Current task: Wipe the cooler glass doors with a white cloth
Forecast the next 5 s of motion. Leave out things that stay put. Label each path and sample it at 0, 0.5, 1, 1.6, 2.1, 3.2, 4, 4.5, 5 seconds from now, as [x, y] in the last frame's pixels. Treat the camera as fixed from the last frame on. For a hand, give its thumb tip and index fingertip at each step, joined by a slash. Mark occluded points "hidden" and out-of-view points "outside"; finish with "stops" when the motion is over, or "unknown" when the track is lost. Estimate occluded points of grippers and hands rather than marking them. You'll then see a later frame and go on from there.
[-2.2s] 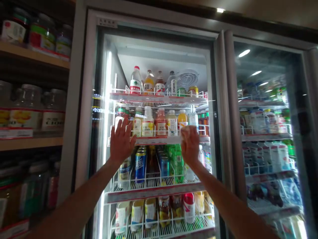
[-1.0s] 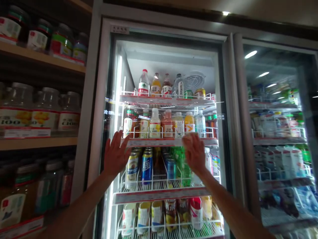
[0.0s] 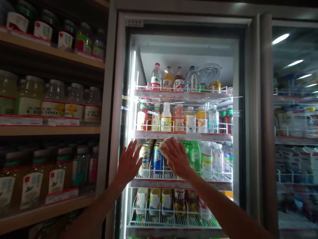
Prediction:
white cloth: [166, 146] [143, 152] [133, 180] [184, 148] [210, 154] [217, 115] [218, 103] [219, 96] [170, 104]
left hand: [142, 157]/[142, 145] [127, 169]/[133, 158] [115, 169]/[118, 156] [162, 157]/[165, 147] [167, 155]/[167, 144] [156, 121]/[151, 109] [156, 118]/[152, 107] [156, 119]/[152, 106] [161, 118]/[162, 106]
right hand: [168, 155]/[161, 144] [147, 163]/[137, 154] [138, 186]/[127, 180] [184, 159]/[177, 149] [207, 164]/[202, 154] [212, 125]/[211, 114] unknown

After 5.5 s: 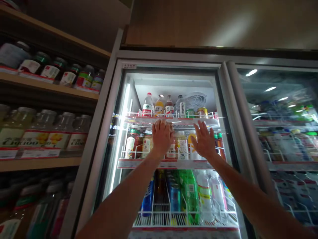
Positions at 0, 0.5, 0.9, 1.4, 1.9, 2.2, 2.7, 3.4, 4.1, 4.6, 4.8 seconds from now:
white cloth: [161, 127] [175, 131] [135, 119] [130, 122] [113, 131] [139, 135] [129, 129] [182, 146] [155, 148] [147, 152] [120, 147]
left hand: [171, 132]/[169, 126] [178, 136]/[182, 129] [144, 121]/[143, 113] [140, 123]/[138, 116] [124, 133]/[124, 124] [147, 142]/[148, 133] [138, 132]/[137, 124] [184, 154]/[189, 146] [158, 156]/[162, 146] [157, 161]/[160, 150] [128, 151]/[126, 141]
right hand: [193, 135]/[195, 124] [196, 135]/[199, 124] [194, 136]/[197, 124] [194, 137]/[195, 125] [195, 138]/[196, 127] [193, 138]/[194, 127] [194, 138]/[194, 128] [193, 139]/[195, 128] [195, 140]/[196, 129] [183, 154]/[183, 142] [183, 154]/[183, 142]

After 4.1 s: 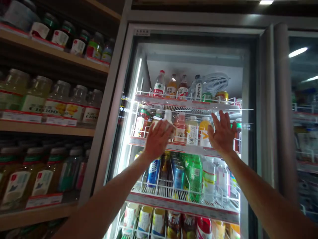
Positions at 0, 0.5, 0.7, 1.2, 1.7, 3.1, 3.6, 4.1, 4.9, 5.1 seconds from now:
white cloth: [164, 129] [156, 131] [130, 124] [120, 127] [133, 131] [159, 154] [171, 144] [170, 127] [154, 102] [185, 123]
left hand: [167, 137]/[172, 127] [166, 141]/[169, 131] [137, 128]/[135, 118] [130, 131]/[128, 121] [140, 135]/[140, 125] [157, 162]/[163, 152] [170, 152]/[177, 143] [170, 136]/[178, 127] [161, 108]/[161, 98] [183, 131]/[190, 124]
right hand: [209, 125]/[212, 114] [193, 138]/[195, 126] [194, 138]/[196, 126] [192, 140]/[192, 128] [193, 140]/[193, 128] [194, 143]/[194, 130] stops

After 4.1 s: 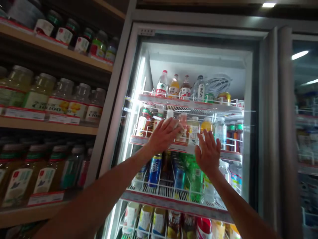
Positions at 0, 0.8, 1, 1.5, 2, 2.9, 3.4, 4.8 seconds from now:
white cloth: [172, 127] [157, 102] [187, 123] [183, 122] [186, 118] [227, 132] [214, 141] [237, 180]
left hand: [173, 136]/[181, 128] [164, 108]/[165, 98] [185, 131]/[193, 124] [182, 128]/[183, 112] [161, 133]/[158, 117] [159, 133]/[156, 118] [154, 143]/[153, 128] [150, 168]/[148, 155]
right hand: [197, 145]/[197, 133] [196, 146]/[197, 133] [196, 145]/[199, 132] [189, 135]/[190, 119] [186, 122]/[185, 111] [221, 138]/[221, 128] [206, 148]/[208, 136] [225, 179]/[232, 170]

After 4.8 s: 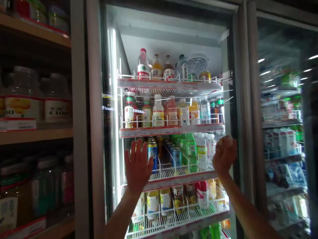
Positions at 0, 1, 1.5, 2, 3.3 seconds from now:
white cloth: [226, 144] [210, 155] [199, 162] [191, 164] [185, 178]
left hand: [152, 157]/[147, 143] [152, 160]/[148, 146] [139, 172]/[138, 160] [138, 173]/[137, 161] [138, 175]/[137, 163]
right hand: [217, 146]/[221, 138] [201, 163]/[201, 152] [189, 174]/[187, 162] [184, 176]/[181, 163] [184, 189]/[177, 178]

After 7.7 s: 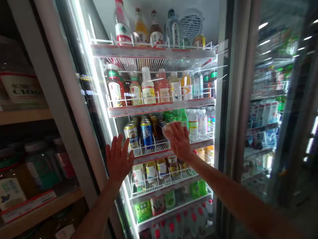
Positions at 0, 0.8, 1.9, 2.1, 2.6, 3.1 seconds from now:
white cloth: [170, 131] [209, 105] [199, 114] [169, 131] [185, 135] [199, 139]
right hand: [176, 137]/[170, 127] [197, 114]/[201, 101] [192, 122]/[193, 111] [169, 140]/[162, 131] unknown

